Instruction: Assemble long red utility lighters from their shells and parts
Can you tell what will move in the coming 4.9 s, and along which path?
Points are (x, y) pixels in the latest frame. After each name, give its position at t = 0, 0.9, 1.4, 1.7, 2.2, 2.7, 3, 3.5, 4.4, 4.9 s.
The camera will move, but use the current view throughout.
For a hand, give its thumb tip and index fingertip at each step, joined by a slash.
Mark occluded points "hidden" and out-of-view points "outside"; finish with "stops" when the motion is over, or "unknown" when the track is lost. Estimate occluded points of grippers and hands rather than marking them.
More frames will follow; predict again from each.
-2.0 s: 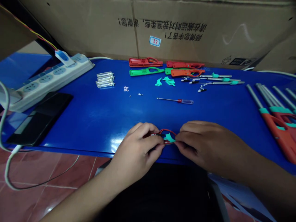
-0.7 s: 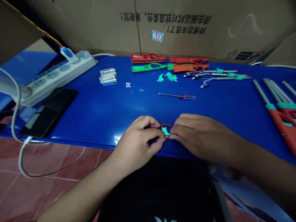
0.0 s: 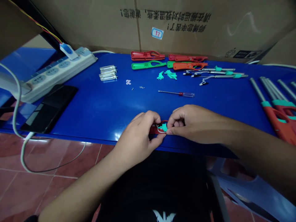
left hand: (162, 133)/(160, 124) (158, 131)/(162, 120) (158, 130)/(163, 120) (157, 130)/(162, 120) (155, 124)/(162, 120) stops
right hand: (168, 131)/(170, 134) (168, 124)/(168, 131) (167, 124)/(168, 133) (167, 124)/(169, 132) (167, 126)/(166, 130) (168, 126)/(166, 130) (168, 127)/(166, 130) (174, 130)/(173, 134) (177, 128)/(170, 132) (175, 127)/(173, 130)

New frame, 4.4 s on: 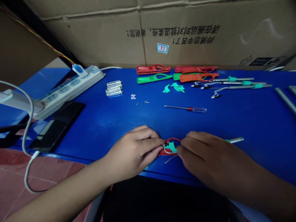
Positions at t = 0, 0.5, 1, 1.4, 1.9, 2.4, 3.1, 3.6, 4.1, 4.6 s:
left hand: (161, 150)/(168, 146) (162, 149)/(169, 146) (165, 149)/(167, 150) (164, 147)/(166, 148) (166, 149)/(169, 149) (165, 150)/(168, 150) (160, 161)/(161, 146) (161, 162)/(163, 149) (161, 162)/(167, 155) (160, 162)/(165, 155)
right hand: (188, 154)/(180, 156) (186, 151)/(183, 153) (184, 153)/(185, 158) (184, 152)/(183, 157) (182, 153)/(179, 156) (182, 154)/(184, 162) (182, 153)/(184, 157) (182, 153)/(186, 162) (187, 156)/(186, 164) (187, 155)/(186, 161)

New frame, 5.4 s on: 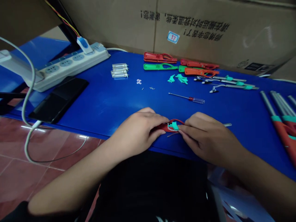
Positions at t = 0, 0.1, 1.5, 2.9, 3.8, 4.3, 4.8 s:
left hand: (166, 132)/(172, 125) (167, 132)/(174, 126) (163, 130)/(174, 131) (173, 133)/(174, 133) (171, 132)/(174, 132) (172, 132)/(172, 133) (186, 134)/(190, 131)
right hand: (181, 132)/(178, 133) (181, 132)/(179, 134) (176, 130)/(179, 133) (189, 135)/(184, 132) (199, 132)/(188, 131) stops

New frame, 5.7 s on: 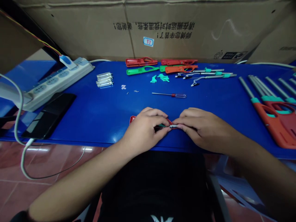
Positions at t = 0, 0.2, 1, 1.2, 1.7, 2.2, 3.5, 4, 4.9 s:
left hand: (170, 128)/(170, 126) (170, 128)/(171, 126) (170, 128)/(176, 127) (171, 128)/(176, 126) (169, 128)/(175, 124) (169, 128)/(176, 128) (159, 132)/(162, 132) (155, 133)/(156, 136) (154, 133)/(155, 137)
right hand: (179, 124)/(172, 127) (180, 124)/(172, 126) (185, 125)/(176, 125) (184, 124)/(176, 124) (182, 123)/(176, 124) (182, 123)/(178, 127) (180, 127)/(177, 129) (180, 129)/(177, 130) (182, 131)/(171, 135)

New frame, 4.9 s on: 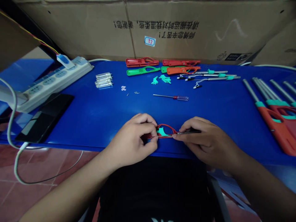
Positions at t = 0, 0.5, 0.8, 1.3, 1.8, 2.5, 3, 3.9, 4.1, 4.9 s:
red lighter shell with teal trigger and metal nozzle: (163, 131) (163, 132) (162, 131) (162, 132) (162, 132) (162, 126) stops
clear lighter fuel tank: hidden hidden hidden hidden hidden hidden hidden (104, 85) (105, 85) (160, 98)
tiny pale pink plastic ring: hidden hidden hidden hidden hidden hidden hidden hidden (123, 88) (176, 91)
left hand: (155, 138)/(157, 142) (153, 140)/(158, 140) (152, 139)/(156, 141) (151, 139)/(155, 142) (151, 138)/(153, 142) (154, 133)/(157, 135) (152, 124)/(157, 122) (109, 90)/(108, 86) (108, 89)/(107, 86) (165, 100)/(176, 96)
right hand: (184, 136)/(173, 140) (183, 136)/(173, 138) (182, 137)/(172, 136) (166, 145)/(161, 142) (162, 142)/(161, 143) (163, 132)/(165, 135) (178, 82)/(177, 87) (126, 91)/(126, 93) (126, 90)/(126, 92) (181, 92)/(176, 94)

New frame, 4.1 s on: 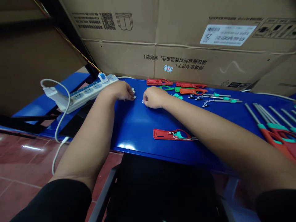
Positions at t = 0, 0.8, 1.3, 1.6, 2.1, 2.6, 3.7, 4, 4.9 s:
clear lighter fuel tank: (130, 97) (179, 112) (179, 113) (179, 113) (179, 113) (179, 114) (162, 132) (160, 136) (161, 136)
tiny pale pink plastic ring: (144, 101) (191, 108) (187, 109) (187, 110) (187, 113) (187, 114) (169, 131) (167, 135) (168, 135)
left hand: (132, 101)/(131, 98) (183, 114)/(192, 112) (183, 115)/(188, 113) (182, 115)/(188, 113) (182, 114)/(188, 113) (180, 114)/(187, 114) (162, 134)/(170, 127) (163, 137)/(170, 132) (165, 137)/(171, 132)
right hand: (146, 103)/(145, 104) (196, 109)/(192, 110) (192, 110)/(187, 110) (191, 109)/(189, 110) (192, 113)/(188, 114) (191, 114)/(187, 116) (178, 141)/(174, 140) (177, 138)/(174, 140) (178, 138)/(175, 139)

